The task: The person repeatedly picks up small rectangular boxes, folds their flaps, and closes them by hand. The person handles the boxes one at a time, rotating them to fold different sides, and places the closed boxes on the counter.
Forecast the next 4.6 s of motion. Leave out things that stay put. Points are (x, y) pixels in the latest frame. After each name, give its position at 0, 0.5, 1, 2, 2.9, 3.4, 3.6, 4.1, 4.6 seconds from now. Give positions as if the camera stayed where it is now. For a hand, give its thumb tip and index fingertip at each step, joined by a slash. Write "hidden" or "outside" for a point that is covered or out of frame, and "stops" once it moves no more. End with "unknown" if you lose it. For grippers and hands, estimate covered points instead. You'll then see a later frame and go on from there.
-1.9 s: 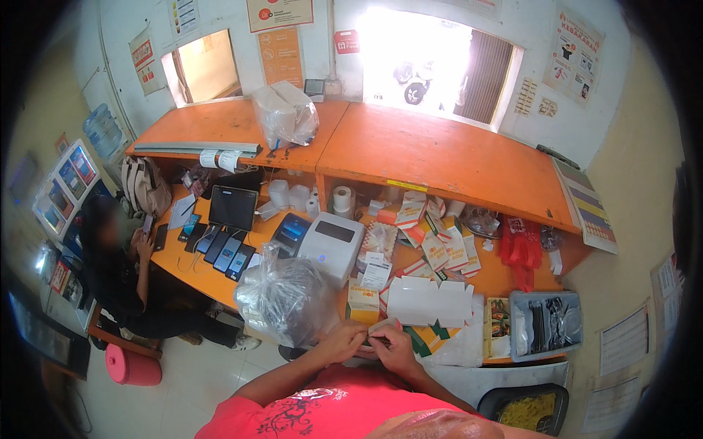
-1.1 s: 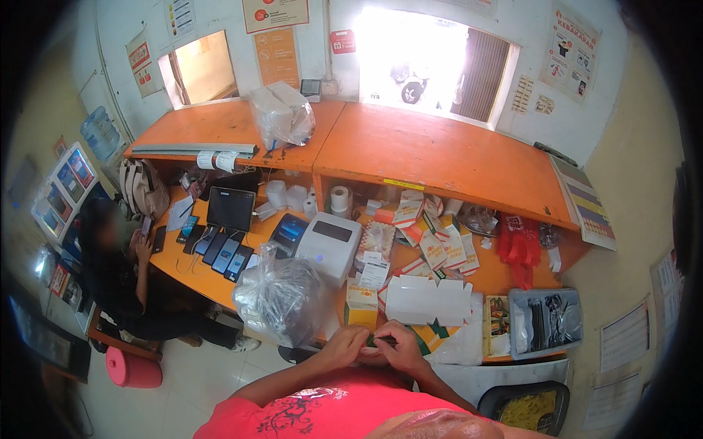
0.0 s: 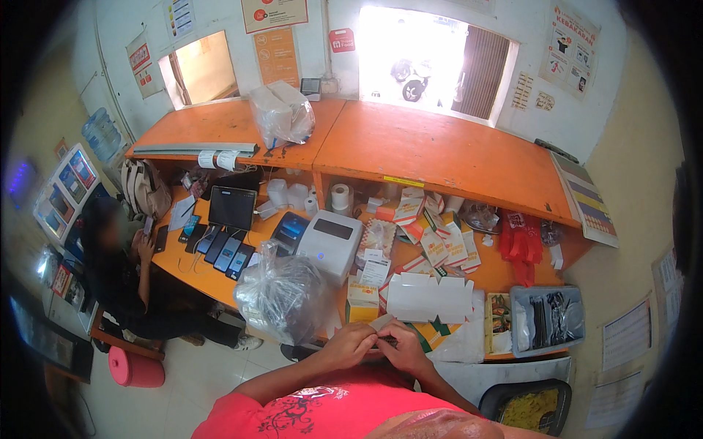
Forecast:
white, yellow and green carton: (380, 331) (385, 342) (375, 334) (361, 329) (368, 309) (351, 324) (353, 329) (351, 318) (353, 328)
left hand: (373, 337)/(374, 339) (377, 349)/(378, 333) (366, 337)/(370, 335) (389, 345)/(385, 331) (365, 316)/(368, 315) (358, 313)/(363, 312) (361, 312)/(366, 310) (368, 321)/(370, 316) (368, 328)/(369, 320)
right hand: (378, 341)/(380, 335) (372, 367)/(372, 363) (405, 337)/(395, 327) (393, 333)/(399, 329) (368, 308)/(375, 288) (365, 317)/(368, 304) (371, 318)/(373, 307) (379, 324)/(378, 318) (379, 329)/(380, 325)

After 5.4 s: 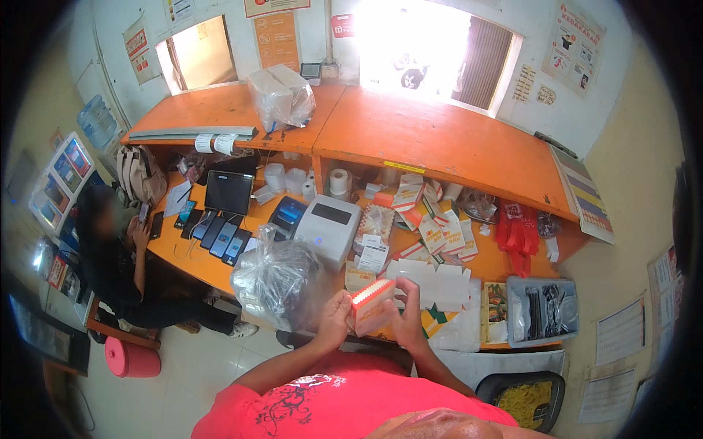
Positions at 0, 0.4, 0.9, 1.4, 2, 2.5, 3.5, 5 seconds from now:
white, yellow and green carton: (373, 306) (372, 318) (373, 320) (376, 300) (406, 246) (403, 210) stops
white, yellow and green carton: (435, 320) (435, 320) (435, 320) (435, 320) (435, 320) (415, 320) (397, 310) (385, 316)
left hand: (347, 296)/(357, 303) (352, 294)/(354, 292) (362, 315)/(362, 314) (358, 323)/(360, 302) (334, 313)/(329, 287) (338, 320)/(341, 308) (352, 310)/(353, 297) (364, 308)/(366, 307)
right hand: (386, 303)/(388, 288) (389, 303)/(378, 299) (390, 301)/(382, 303) (383, 318)/(380, 302) (424, 258)/(414, 250) (406, 313)/(403, 297) (402, 310)/(400, 303) (373, 318)/(375, 314)

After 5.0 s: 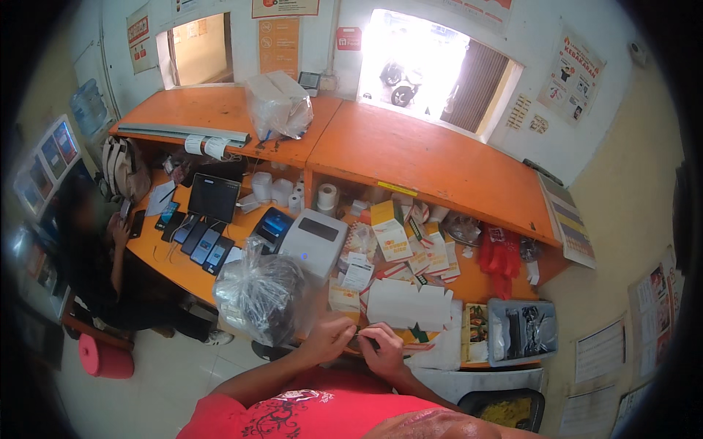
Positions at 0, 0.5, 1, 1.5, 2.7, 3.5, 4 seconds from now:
white, yellow and green carton: (383, 340) (374, 342) (368, 360) (365, 338) (368, 329) (350, 321) (353, 315)
left hand: (351, 327)/(352, 326) (344, 334)/(350, 334) (358, 341)/(355, 316) (356, 354)/(357, 353) (355, 340)/(356, 338) (348, 328)/(349, 319) (353, 336)/(351, 327)
right hand: (360, 337)/(363, 333) (355, 340)/(356, 336) (361, 348)/(359, 350) (392, 326)/(384, 310) (359, 338)/(372, 319) (359, 329)/(360, 320) (363, 335)/(364, 330)

